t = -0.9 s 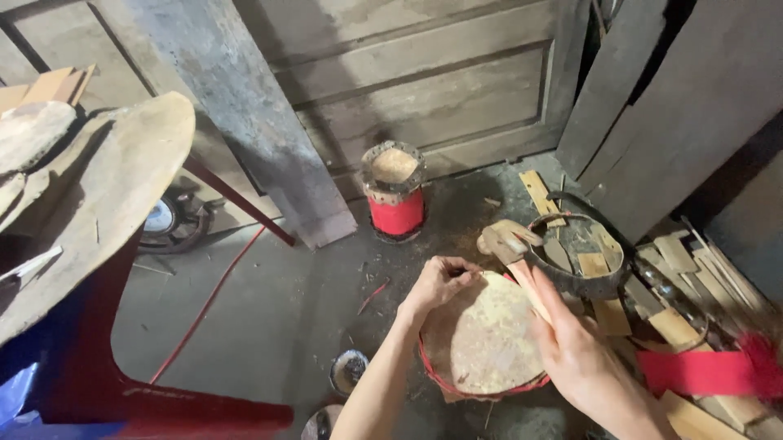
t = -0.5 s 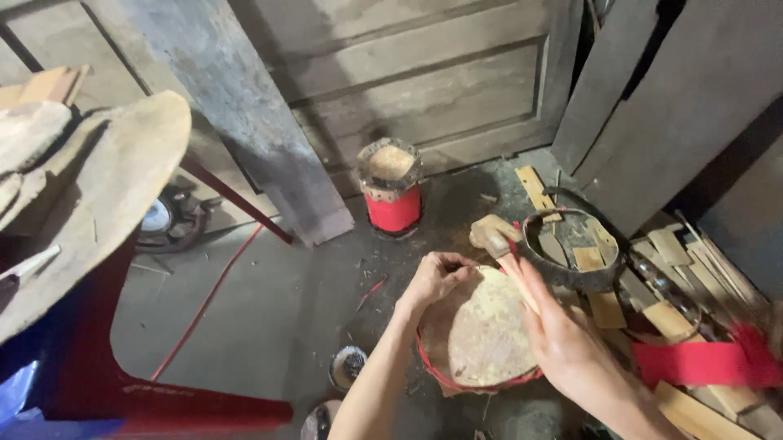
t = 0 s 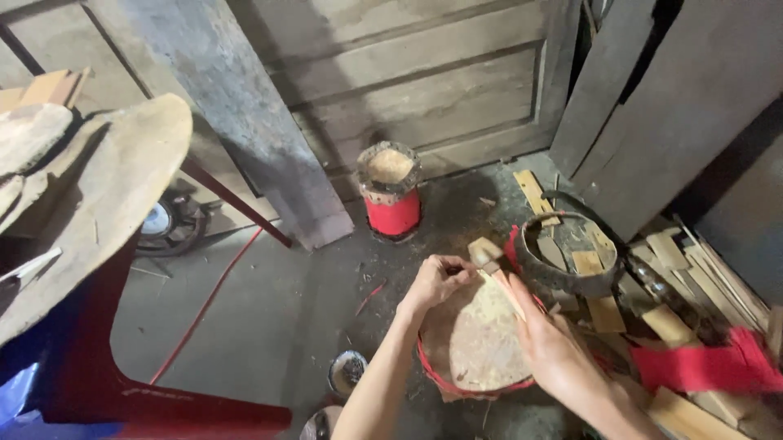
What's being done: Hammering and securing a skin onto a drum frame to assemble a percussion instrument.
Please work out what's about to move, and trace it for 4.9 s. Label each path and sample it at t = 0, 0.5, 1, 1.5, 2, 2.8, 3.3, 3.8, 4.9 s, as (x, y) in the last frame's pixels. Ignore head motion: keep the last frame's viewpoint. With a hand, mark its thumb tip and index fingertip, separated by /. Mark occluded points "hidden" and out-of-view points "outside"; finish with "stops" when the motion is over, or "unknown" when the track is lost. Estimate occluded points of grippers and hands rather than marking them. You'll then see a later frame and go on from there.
wooden-handled hammer: (498, 275) (505, 273) (503, 275) (495, 281) (504, 276) (498, 278) (600, 320) (614, 361) (614, 382)
thin metal spike: (453, 270) (453, 272) (454, 272) (453, 272) (453, 269) (451, 269) (465, 272) (484, 265) (482, 269)
left hand: (469, 272)/(475, 273) (471, 273)/(479, 273) (472, 271)/(477, 272) (469, 274)/(468, 281) (470, 272)/(473, 272) (471, 273)/(475, 274) (478, 277)/(465, 277) (477, 276)/(478, 272) (480, 284)/(481, 277)
right hand: (517, 336)/(509, 274) (519, 334)/(517, 268) (518, 332)/(518, 270) (509, 337)/(506, 279) (521, 341)/(512, 272) (518, 337)/(506, 276) (600, 365)/(615, 323) (618, 405)/(631, 371) (595, 380)/(605, 394)

